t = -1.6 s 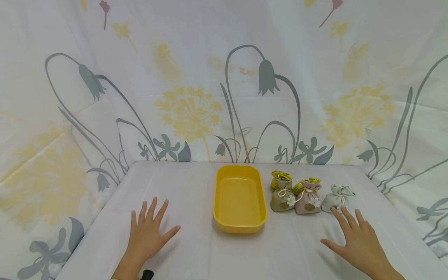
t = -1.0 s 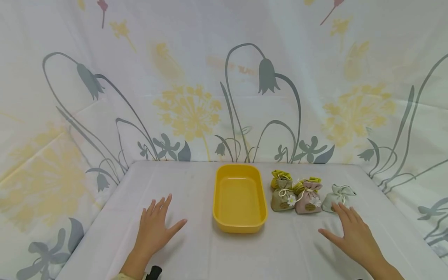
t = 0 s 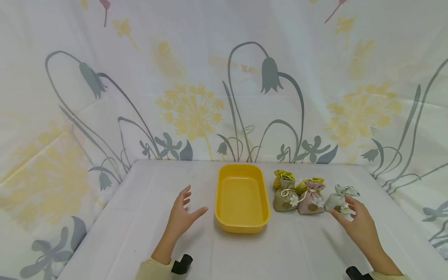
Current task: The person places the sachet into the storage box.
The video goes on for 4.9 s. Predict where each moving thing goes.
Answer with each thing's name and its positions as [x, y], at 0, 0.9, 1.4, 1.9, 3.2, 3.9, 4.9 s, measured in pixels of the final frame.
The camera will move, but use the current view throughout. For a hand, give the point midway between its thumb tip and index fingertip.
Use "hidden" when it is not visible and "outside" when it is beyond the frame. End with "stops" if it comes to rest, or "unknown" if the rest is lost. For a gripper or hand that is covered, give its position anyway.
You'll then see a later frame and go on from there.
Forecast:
pale mint drawstring sachet: [340, 201] [340, 201] [340, 201] [340, 200] [339, 209] [333, 208] [297, 199]
left hand: [201, 196] [218, 198] [221, 201] stops
right hand: [339, 202] [352, 194] [356, 191] [345, 189] [346, 196] [336, 194] [305, 184]

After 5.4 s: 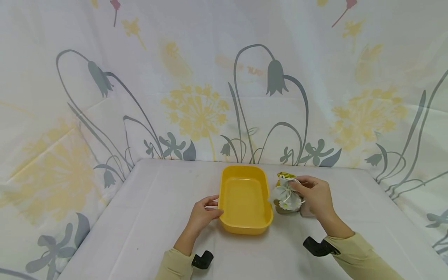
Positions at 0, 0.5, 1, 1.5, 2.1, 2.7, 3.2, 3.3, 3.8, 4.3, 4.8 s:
pale mint drawstring sachet: [288, 195] [271, 188] [260, 182] [250, 178] [239, 175] stops
right hand: [292, 180] [277, 174] [265, 169] [254, 163] [243, 163] [240, 164] [244, 165] [245, 166] [244, 173] [241, 186] [252, 196]

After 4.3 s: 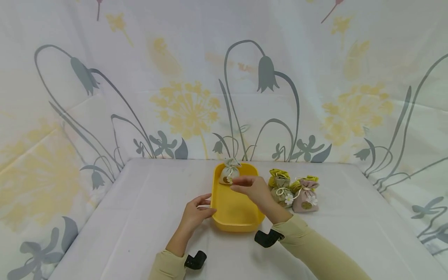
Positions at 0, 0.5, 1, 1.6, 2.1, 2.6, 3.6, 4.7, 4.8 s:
right hand: [234, 184] [245, 194] [259, 200] [279, 200] [296, 202] [309, 197] [318, 188] [311, 188] [312, 188]

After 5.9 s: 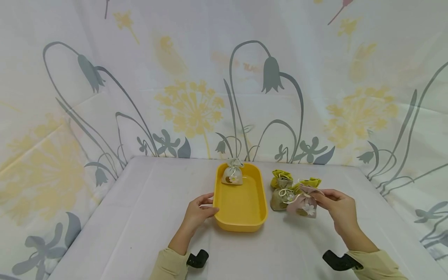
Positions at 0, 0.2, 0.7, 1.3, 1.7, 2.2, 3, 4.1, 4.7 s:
pink drawstring sachet: [303, 204] [297, 202] [283, 198] [260, 193] [252, 190] [241, 187] [231, 184] stops
right hand: [315, 192] [309, 190] [292, 186] [271, 180] [261, 177] [249, 174] [237, 171] [244, 175] [250, 183]

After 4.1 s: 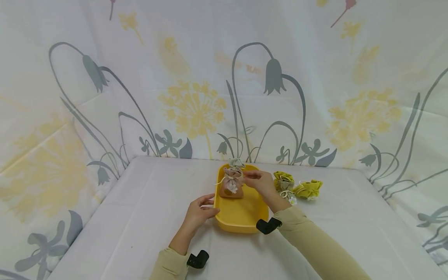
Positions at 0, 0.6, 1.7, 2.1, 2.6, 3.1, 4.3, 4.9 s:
right hand: [245, 176] [251, 184] [280, 196] [289, 193] [294, 188] [290, 184] [291, 187] [292, 182]

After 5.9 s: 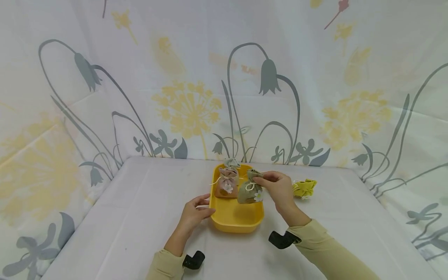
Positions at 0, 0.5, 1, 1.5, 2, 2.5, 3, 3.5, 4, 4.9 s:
olive-gray drawstring sachet: [250, 190] [234, 192] [226, 192] [224, 197] stops
right hand: [258, 176] [241, 178] [232, 180] [229, 186] [234, 186] [243, 190] [257, 196] [273, 199] [284, 194] [288, 179]

